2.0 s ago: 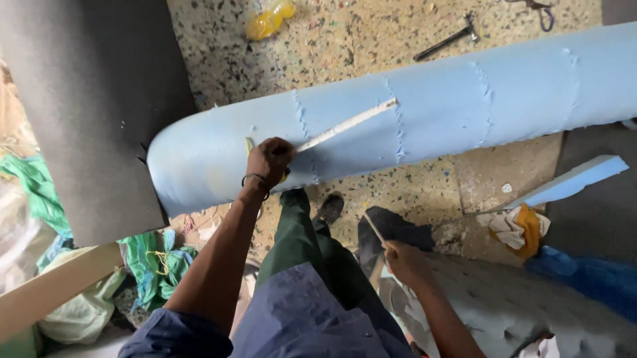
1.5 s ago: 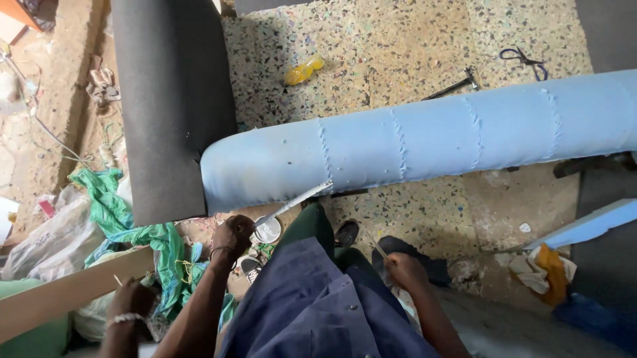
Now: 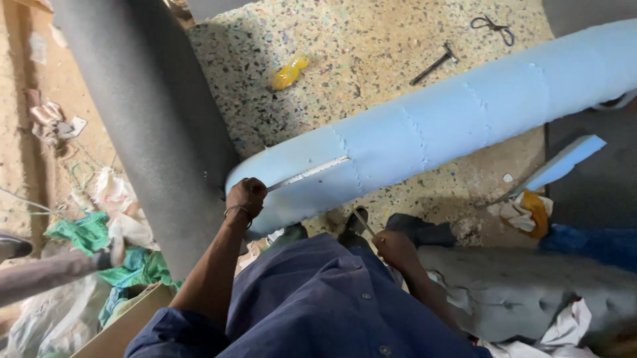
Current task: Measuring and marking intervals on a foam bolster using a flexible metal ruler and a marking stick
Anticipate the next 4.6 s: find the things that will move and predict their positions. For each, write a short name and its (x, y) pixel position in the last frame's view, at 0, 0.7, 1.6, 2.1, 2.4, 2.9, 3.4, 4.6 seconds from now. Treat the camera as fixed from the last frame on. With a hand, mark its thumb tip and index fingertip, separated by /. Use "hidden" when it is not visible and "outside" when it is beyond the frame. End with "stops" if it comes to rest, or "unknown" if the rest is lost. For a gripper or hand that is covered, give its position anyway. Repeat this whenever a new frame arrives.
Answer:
yellow tape measure with extended metal tape: (301, 176) (287, 176) (289, 191) (282, 164) (284, 157) (291, 163) (292, 162) (294, 153)
thin flat marking blade: (371, 232) (362, 215) (358, 199) (337, 204) (331, 182) (330, 189) (327, 198) (322, 204)
left hand: (263, 193)/(265, 190) (249, 193)/(251, 191) (255, 217)/(253, 216) (248, 181)/(246, 180) (250, 170)/(248, 171) (256, 175)/(256, 173) (258, 175)/(256, 173) (260, 166)/(260, 165)
right hand: (371, 238)/(372, 247) (363, 222)/(360, 204) (342, 200)/(332, 187) (323, 180)/(322, 176) (331, 188)/(329, 174) (333, 196)/(331, 179) (329, 206)/(328, 191) (324, 210)/(323, 197)

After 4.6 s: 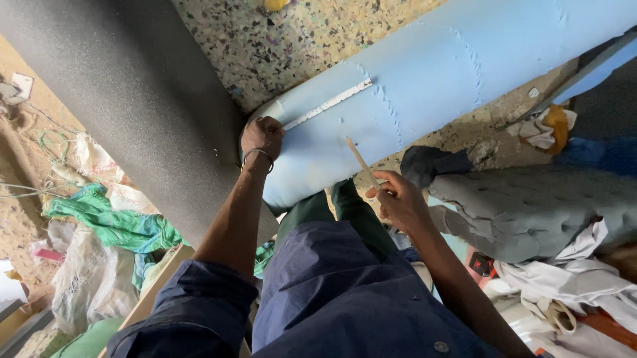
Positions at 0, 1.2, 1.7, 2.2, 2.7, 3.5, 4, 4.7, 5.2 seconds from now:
yellow tape measure with extended metal tape: (320, 109) (323, 102) (323, 102) (310, 85) (278, 66) (283, 64) (287, 67) (328, 131) (332, 127)
thin flat marking blade: (375, 184) (318, 153) (309, 144) (314, 153) (324, 143) (322, 154) (322, 147) (338, 198) (347, 194)
left hand: (282, 131)/(281, 129) (282, 123)/(287, 122) (285, 123)/(288, 122) (278, 120)/(281, 119) (270, 114)/(270, 115) (270, 115)/(271, 116) (271, 116)/(272, 116) (291, 154)/(288, 151) (295, 152)/(293, 151)
right hand: (380, 193)/(373, 173) (322, 160)/(309, 138) (315, 153)/(305, 139) (315, 162)/(308, 149) (306, 136)/(300, 122) (309, 152)/(302, 140) (304, 143)/(299, 129) (343, 205)/(327, 183) (351, 196)/(337, 175)

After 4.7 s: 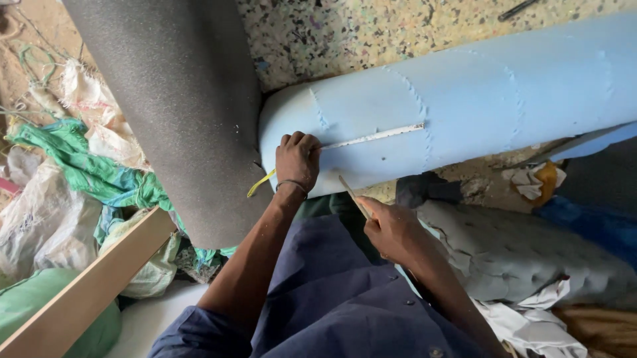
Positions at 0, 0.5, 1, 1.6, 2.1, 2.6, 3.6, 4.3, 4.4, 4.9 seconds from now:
yellow tape measure with extended metal tape: (363, 139) (368, 136) (369, 136) (360, 100) (356, 97) (355, 98) (370, 151) (370, 159) (371, 158) (376, 159)
thin flat marking blade: (366, 214) (376, 212) (351, 188) (349, 189) (346, 190) (343, 170) (379, 243) (373, 269) (369, 266) (364, 218)
left hand: (318, 152)/(317, 149) (322, 150)/(321, 149) (324, 148)/(322, 146) (320, 138)/(316, 139) (317, 138)/(315, 138) (317, 137)/(315, 136) (324, 165)/(324, 163) (327, 171)/(327, 170) (327, 170)/(327, 170) (331, 167)/(331, 166)
right hand: (372, 224)/(357, 195) (380, 216)/(369, 190) (359, 203)/(348, 177) (358, 208)/(348, 183) (355, 210)/(344, 183) (350, 188)/(339, 164) (385, 253)/(373, 228) (379, 281)/(367, 260) (377, 281)/(366, 261) (371, 237)/(363, 213)

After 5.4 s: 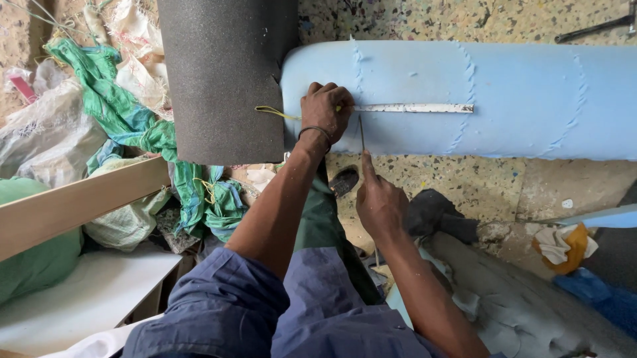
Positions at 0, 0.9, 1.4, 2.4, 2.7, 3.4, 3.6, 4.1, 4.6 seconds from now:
yellow tape measure with extended metal tape: (402, 107) (401, 106) (405, 98) (390, 139) (390, 142) (394, 138) (397, 130) (343, 64) (344, 62)
thin flat marking blade: (364, 159) (368, 171) (363, 180) (367, 212) (366, 214) (361, 197) (359, 190) stops
left hand: (348, 108)/(349, 107) (348, 109)/(349, 106) (348, 106)/(348, 104) (347, 137)/(343, 134) (348, 144)/(341, 141) (351, 139)/(343, 136) (349, 136)/(344, 134) (314, 82)/(309, 85) (316, 83)/(309, 85)
right hand: (366, 185)/(364, 152) (367, 181)/(370, 162) (365, 196)/(366, 180) (368, 227)/(369, 210) (366, 234)/(367, 218) (359, 209)/(363, 194) (359, 201)/(362, 186) (355, 205)/(362, 187) (355, 211)/(361, 193)

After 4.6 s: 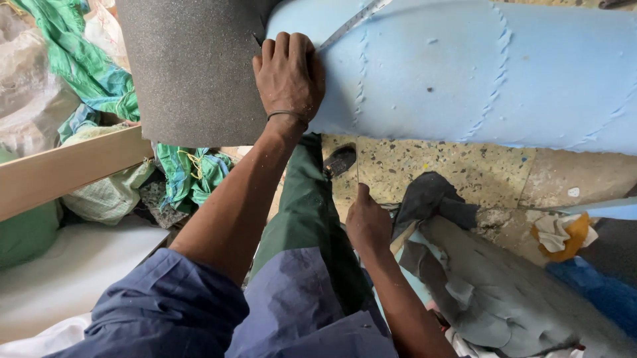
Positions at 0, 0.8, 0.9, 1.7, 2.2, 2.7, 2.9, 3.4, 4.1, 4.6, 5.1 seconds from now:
yellow tape measure with extended metal tape: (348, 26) (347, 27) (348, 24) (350, 23) (372, 3) (368, 11) (361, 16) (362, 23) (551, 75) outside outside
thin flat marking blade: (358, 181) (354, 174) (354, 178) (348, 181) (345, 185) (387, 123) (398, 110) (537, 145) outside outside outside
left hand: (311, 52)/(303, 55) (312, 51)/(302, 55) (312, 51)/(302, 55) (312, 51)/(301, 53) (313, 51)/(304, 53) (312, 57)/(305, 56) (304, 60)/(298, 60) (311, 54)/(304, 59) (478, 121)/(462, 120) (611, 161)/(591, 155) outside
right hand: (352, 205)/(360, 184) (347, 194)/(353, 177) (348, 198)/(355, 182) (346, 197)/(348, 189) (348, 204)/(346, 190) (383, 146)/(393, 117) (402, 138)/(400, 106) (534, 175)/(539, 142) outside outside outside

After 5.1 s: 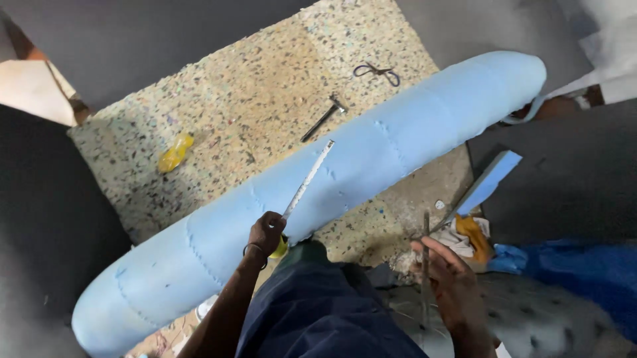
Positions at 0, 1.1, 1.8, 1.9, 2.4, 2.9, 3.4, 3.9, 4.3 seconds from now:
yellow tape measure with extended metal tape: (304, 187) (385, 149) (357, 118) (354, 106) (342, 91) (335, 90) (336, 97) stops
thin flat marking blade: (425, 271) (587, 113) (524, 105) (506, 100) (424, 79) (397, 58) (355, 107) (347, 102) (353, 93)
left hand: (282, 221)/(282, 222) (380, 192)/(374, 193) (363, 150)/(358, 156) (357, 140)/(355, 145) (339, 124)/(339, 127) (339, 119)/(337, 121) stops
right hand: (429, 253)/(425, 237) (589, 107)/(575, 116) (496, 101)/(485, 106) (478, 97)/(469, 100) (400, 81)/(396, 86) (373, 65)/(368, 76) (353, 125)/(348, 117) (339, 108)/(339, 117) (346, 102)/(349, 114)

